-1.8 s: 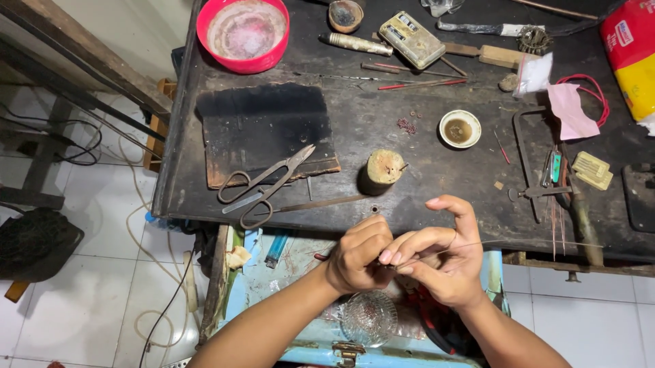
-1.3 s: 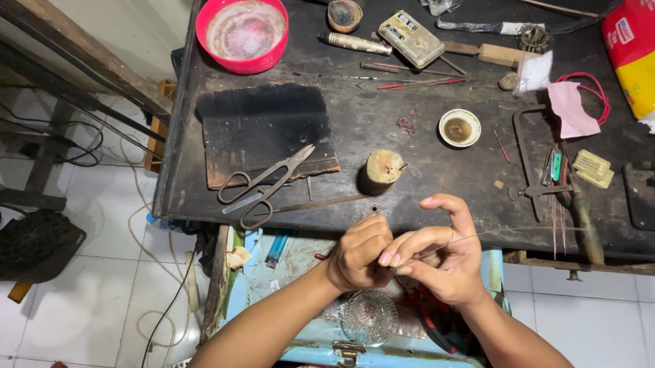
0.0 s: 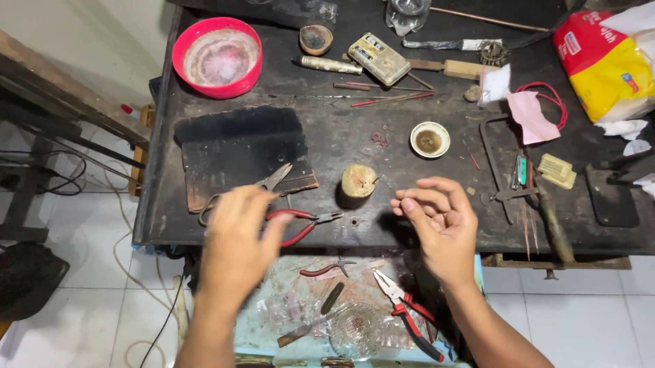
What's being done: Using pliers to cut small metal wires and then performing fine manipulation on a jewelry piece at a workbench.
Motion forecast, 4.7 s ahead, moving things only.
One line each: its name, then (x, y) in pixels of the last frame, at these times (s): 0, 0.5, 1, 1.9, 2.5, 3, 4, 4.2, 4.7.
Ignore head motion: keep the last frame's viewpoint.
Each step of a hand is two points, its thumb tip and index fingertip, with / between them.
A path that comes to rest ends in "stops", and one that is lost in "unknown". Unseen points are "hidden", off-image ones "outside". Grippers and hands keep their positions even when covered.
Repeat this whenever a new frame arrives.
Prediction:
rusty metal shears: (268, 184) (250, 201) (258, 191) (294, 194) (374, 261) (373, 260) (375, 261) (375, 261) (304, 247)
thin metal wire: (393, 194) (391, 192) hidden hidden (361, 199) (350, 193) (361, 198) (361, 198) hidden
left hand: (287, 218)/(277, 198) (240, 229)/(226, 211) (324, 234)/(312, 212) (344, 230)/(342, 219) (371, 296)/(361, 302) (370, 294)/(362, 298) (370, 294)/(366, 296) (371, 295)/(366, 299) (308, 252)/(315, 245)
right hand: (407, 201)/(422, 183) (405, 203)/(411, 193) (393, 219)/(404, 200) (401, 217)/(422, 206) (410, 217)/(441, 207) (408, 217)/(439, 206) (410, 215)/(435, 203) (409, 215)/(435, 203) (420, 205)/(447, 192)

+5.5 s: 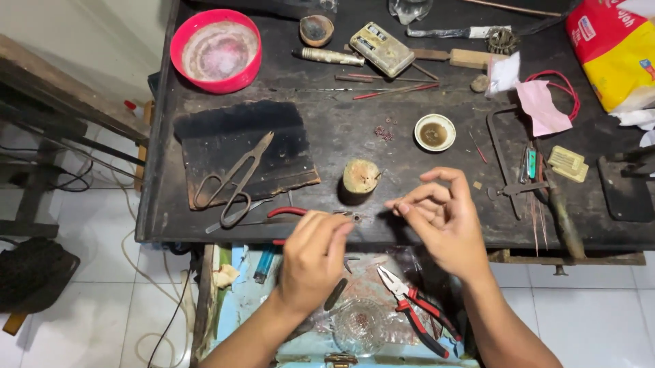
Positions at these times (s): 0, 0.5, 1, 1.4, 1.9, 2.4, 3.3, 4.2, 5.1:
silver and green nail clipper: (530, 164) (530, 164) (530, 164) (508, 171) (479, 182) (365, 239) (359, 234) (367, 241) (377, 256)
left hand: (347, 226)/(353, 222) (323, 215)/(329, 212) (323, 192)/(322, 181) (327, 208)/(326, 193) (371, 244)/(366, 213) (364, 251)/(367, 238) (359, 245)/(363, 233) (371, 260)/(371, 237) (369, 272)/(383, 256)
right hand: (403, 209)/(423, 183) (409, 192)/(418, 175) (469, 163)/(472, 149) (519, 164)/(532, 141) (490, 169)/(509, 154) (376, 242)/(387, 211) (371, 261)/(376, 234) (382, 242)/(390, 224) (397, 251)/(400, 245)

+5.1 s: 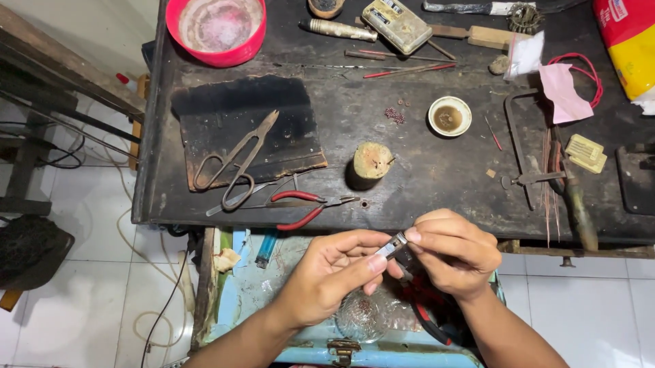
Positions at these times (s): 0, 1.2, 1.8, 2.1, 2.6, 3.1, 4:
silver and green nail clipper: (390, 246) (389, 243) (387, 241) (382, 239) (375, 230) (372, 226) (377, 233)
left hand: (381, 263)/(395, 246) (385, 256)/(401, 245) (384, 254)/(398, 245) (377, 246)/(393, 242) (371, 237)/(386, 231) (369, 231)/(382, 224) (373, 241)/(383, 227)
right hand: (411, 241)/(414, 235) (410, 237)/(411, 230) (412, 234)/(409, 228) (412, 233)/(405, 226) (404, 228)/(395, 220) (401, 229)/(392, 217) (405, 235)/(395, 224)

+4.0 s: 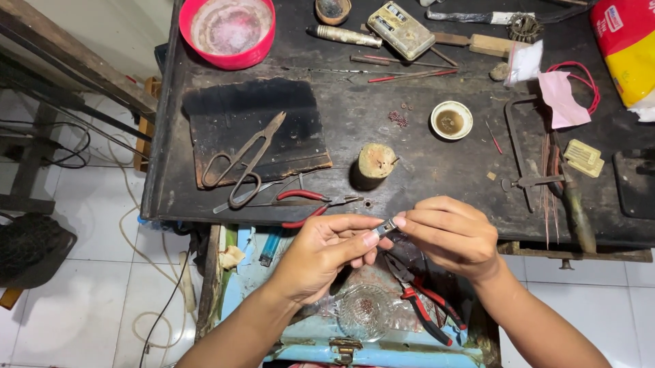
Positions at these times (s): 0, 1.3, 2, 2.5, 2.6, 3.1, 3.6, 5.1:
silver and green nail clipper: (381, 231) (381, 233) (362, 209) (364, 207) (366, 209) (364, 207) (363, 205) (368, 206)
left hand: (377, 239)/(386, 226) (377, 239)/(385, 227) (376, 233)/(346, 186) (369, 214)/(359, 198) (371, 214)/(359, 201) (368, 214)/(359, 202) (362, 208)/(360, 199) (368, 200)/(366, 195)
right hand: (408, 233)/(399, 222) (411, 231)/(399, 224) (417, 242)/(407, 237) (426, 216)/(399, 205) (429, 219)/(399, 207) (423, 214)/(394, 204) (420, 210)/(392, 202) (414, 209)/(402, 212)

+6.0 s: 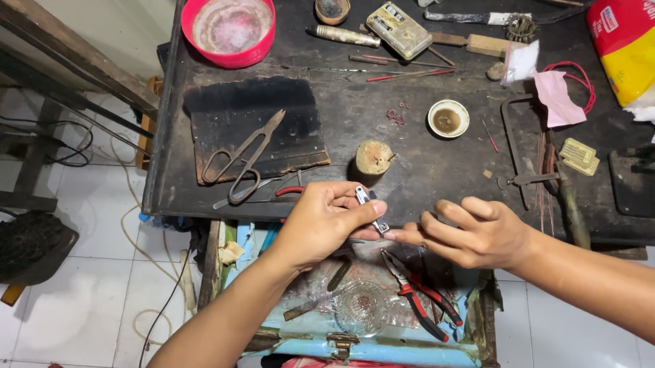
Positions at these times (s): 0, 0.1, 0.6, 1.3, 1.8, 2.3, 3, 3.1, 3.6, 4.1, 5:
left hand: (382, 207)/(375, 201) (382, 207)/(375, 201) (379, 206)/(377, 203) (377, 204)/(379, 205) (379, 200)/(374, 202) (376, 202)/(375, 204) (378, 197)/(377, 198) (379, 197)/(376, 198) (374, 196)/(374, 196) stops
right hand: (406, 221)/(391, 226) (408, 224)/(393, 227) (408, 226)/(392, 228) (413, 224)/(394, 227) (414, 223)/(394, 225) (414, 225)/(393, 227) (416, 221)/(395, 222) (416, 221)/(395, 222) (418, 222)/(396, 222) stops

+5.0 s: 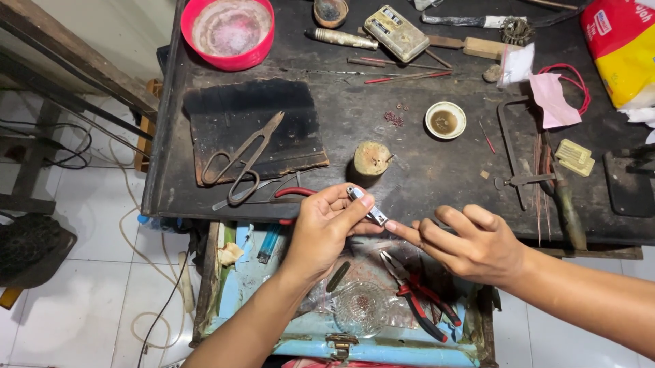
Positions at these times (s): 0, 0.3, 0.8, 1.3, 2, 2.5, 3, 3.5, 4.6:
left hand: (371, 198)/(371, 196) (372, 198)/(372, 196) (365, 195)/(368, 190) (361, 199)/(363, 195) (363, 201)/(362, 195) (362, 197)/(364, 195) (360, 199)/(362, 196) (358, 201)/(362, 198) (358, 205)/(360, 198)
right hand: (417, 226)/(394, 222) (416, 225)/(394, 223) (412, 229)/(395, 219) (411, 235)/(385, 214) (413, 234)/(384, 215) (413, 232)/(384, 216) (415, 234)/(385, 217) (409, 233)/(386, 209) (407, 234)/(388, 210)

